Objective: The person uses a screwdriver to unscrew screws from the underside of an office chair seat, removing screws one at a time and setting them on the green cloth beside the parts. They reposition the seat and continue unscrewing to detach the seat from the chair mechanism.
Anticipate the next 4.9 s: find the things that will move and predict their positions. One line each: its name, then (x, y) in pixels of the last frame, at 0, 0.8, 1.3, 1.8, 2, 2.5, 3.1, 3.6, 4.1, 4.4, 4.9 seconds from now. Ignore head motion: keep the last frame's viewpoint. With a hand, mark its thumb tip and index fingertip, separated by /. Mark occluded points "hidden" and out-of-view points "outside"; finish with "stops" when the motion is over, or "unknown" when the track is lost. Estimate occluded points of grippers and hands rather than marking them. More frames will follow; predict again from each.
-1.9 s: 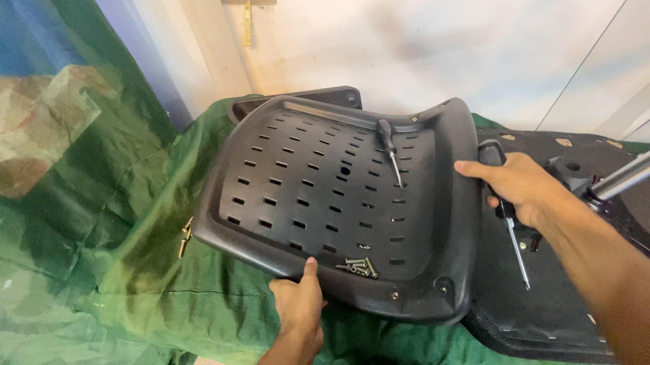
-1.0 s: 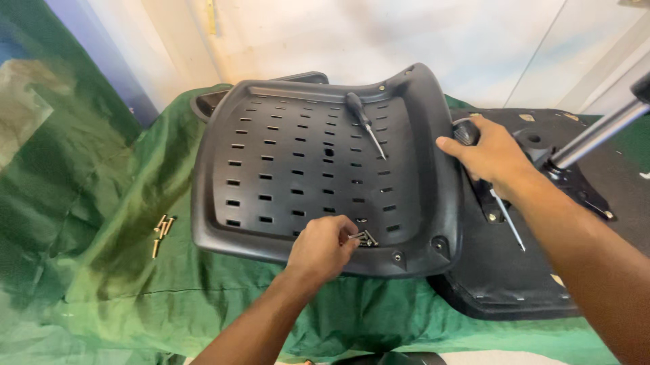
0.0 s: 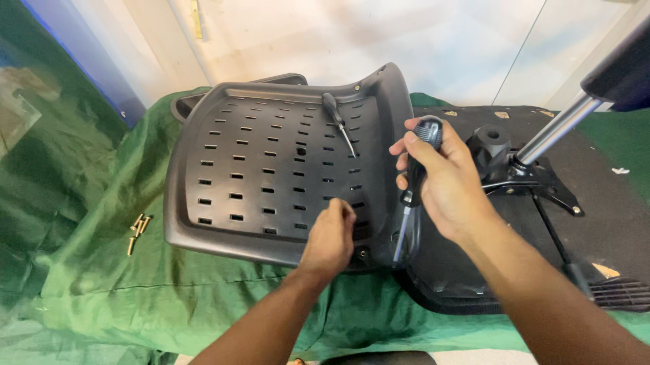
large black-handled screwdriver: (414, 180) (446, 157) (429, 165) (426, 177) (429, 178) (418, 189) (430, 192) (428, 191) (422, 188) (412, 186) (405, 190)
small metal screw: hidden (397, 241) (395, 242) (400, 241) (398, 241) (402, 240) (405, 242) (402, 244) (412, 245) (414, 244) (404, 242)
left hand: (351, 216)/(348, 212) (398, 245)/(393, 234) (398, 247)/(396, 233) (403, 249)/(395, 237) (404, 247)/(396, 238) (404, 247)/(397, 237) (402, 245)/(402, 235) (395, 245)/(399, 235) (419, 236)/(402, 216) (415, 227)/(397, 220) (406, 229)/(405, 221)
right hand: (411, 137)/(408, 125) (449, 113)/(452, 91) (419, 127)/(425, 101) (411, 150)/(422, 118) (417, 150)/(425, 120) (408, 182)/(404, 145) (437, 172)/(414, 127) (433, 175)/(423, 135) (413, 187)/(420, 138) (420, 178)/(412, 138) (419, 184)/(407, 141)

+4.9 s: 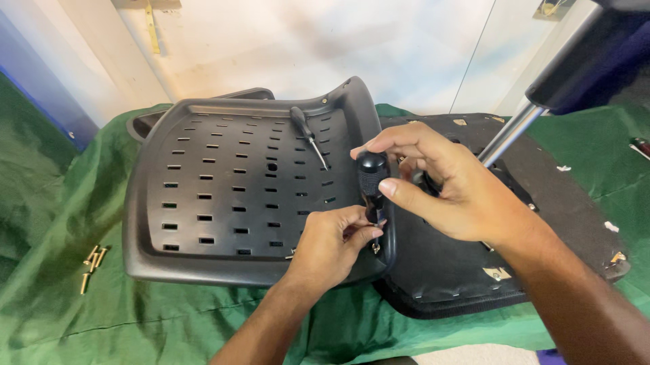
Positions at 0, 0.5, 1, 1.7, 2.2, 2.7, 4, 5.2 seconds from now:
left hand: (379, 232)/(378, 224) (381, 248)/(366, 238) (374, 243)/(376, 234) (376, 234)/(361, 196) (379, 222)/(378, 198) (383, 224)/(368, 207) (382, 221)/(370, 194) (374, 252)/(367, 245)
right hand: (387, 188)/(373, 148) (371, 198)/(376, 152) (376, 192)/(368, 148) (373, 202)/(383, 150) (383, 183)/(372, 147) (369, 203)/(371, 157) (370, 198)/(373, 148) (368, 191)/(361, 148)

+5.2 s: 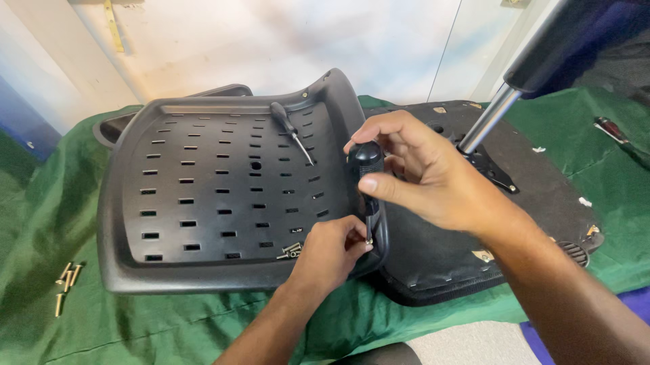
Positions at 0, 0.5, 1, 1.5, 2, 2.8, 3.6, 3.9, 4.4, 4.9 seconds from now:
large black-handled screwdriver: (369, 186) (369, 185) (370, 186) (367, 186) (360, 187) (354, 183) (358, 185) stops
small metal screw: (369, 242) (368, 241) (368, 241) (368, 240) (364, 238) (361, 230) stops
left hand: (369, 247)/(362, 240) (368, 245)/(361, 240) (359, 238)/(353, 202) (376, 220)/(362, 202) (374, 218)/(358, 194) (366, 217)/(348, 208) (365, 220)/(358, 205) (373, 220)/(359, 200) (370, 220)/(366, 201) (372, 220)/(362, 204)
right hand: (365, 184)/(356, 141) (383, 177)/(363, 141) (371, 191)/(370, 144) (378, 174)/(374, 141) (361, 185)/(354, 147) (357, 185)/(348, 141) (367, 180)/(354, 143) (363, 187)/(357, 148) (366, 182)/(348, 152) (371, 181)/(354, 149)

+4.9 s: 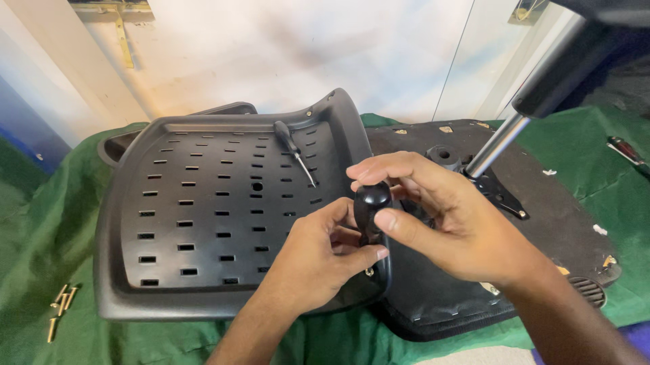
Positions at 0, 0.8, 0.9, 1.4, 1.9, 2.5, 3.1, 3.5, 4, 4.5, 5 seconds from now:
left hand: (382, 252)/(372, 234) (378, 250)/(370, 228) (378, 250)/(370, 227) (389, 253)/(374, 236) (388, 253)/(368, 238) (387, 253)/(361, 244) (391, 256)/(366, 233) (389, 255)/(379, 236) (376, 255)/(364, 241) (382, 254)/(363, 234) (377, 250)/(372, 231)
right hand: (384, 215)/(366, 181) (380, 213)/(363, 171) (374, 217)/(358, 180) (387, 216)/(384, 179) (365, 222)/(364, 180) (374, 225)/(375, 175) (377, 219)/(376, 173) (387, 212)/(379, 171) (377, 213)/(370, 177) (367, 221)/(370, 183) (378, 209)/(363, 175)

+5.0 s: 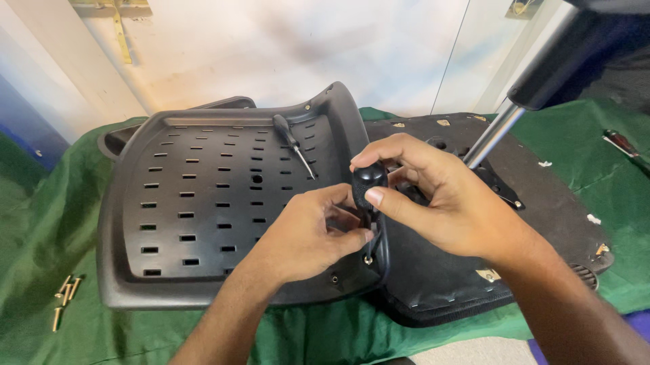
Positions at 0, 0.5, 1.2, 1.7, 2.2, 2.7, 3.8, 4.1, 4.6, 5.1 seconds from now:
left hand: (371, 237)/(367, 218) (376, 235)/(358, 224) (372, 230)/(363, 217) (380, 233)/(357, 225) (381, 236)/(361, 218) (379, 240)/(368, 223) (381, 235)/(372, 222) (384, 240)/(372, 214) (374, 235)/(378, 208) (382, 237)/(375, 220)
right hand: (372, 196)/(357, 163) (386, 195)/(371, 162) (385, 189)/(371, 148) (372, 198)/(364, 156) (372, 192)/(362, 157) (375, 193)/(363, 166) (387, 190)/(370, 149) (380, 194)/(369, 167) (372, 197)/(354, 167) (380, 192)/(362, 163)

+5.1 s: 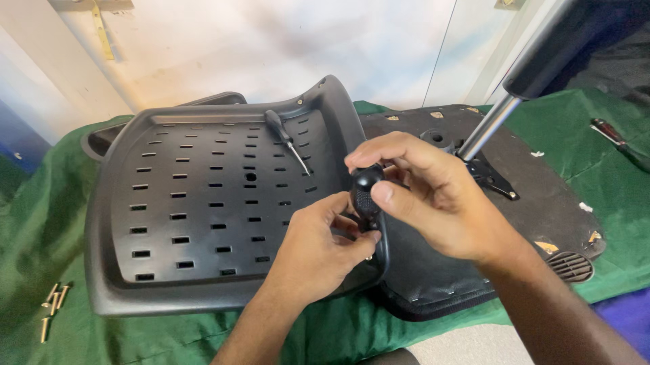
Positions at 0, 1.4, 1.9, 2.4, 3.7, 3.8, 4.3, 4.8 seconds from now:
left hand: (378, 237)/(371, 219) (374, 238)/(369, 220) (378, 238)/(363, 216) (379, 237)/(357, 212) (384, 237)/(353, 228) (381, 237)/(355, 226) (385, 236)/(357, 223) (384, 240)/(350, 225)
right hand: (377, 191)/(358, 162) (381, 190)/(358, 164) (363, 202)/(354, 173) (363, 197)/(360, 166) (368, 198)/(365, 166) (375, 197)/(365, 162) (363, 200)/(365, 169) (369, 198)/(370, 165)

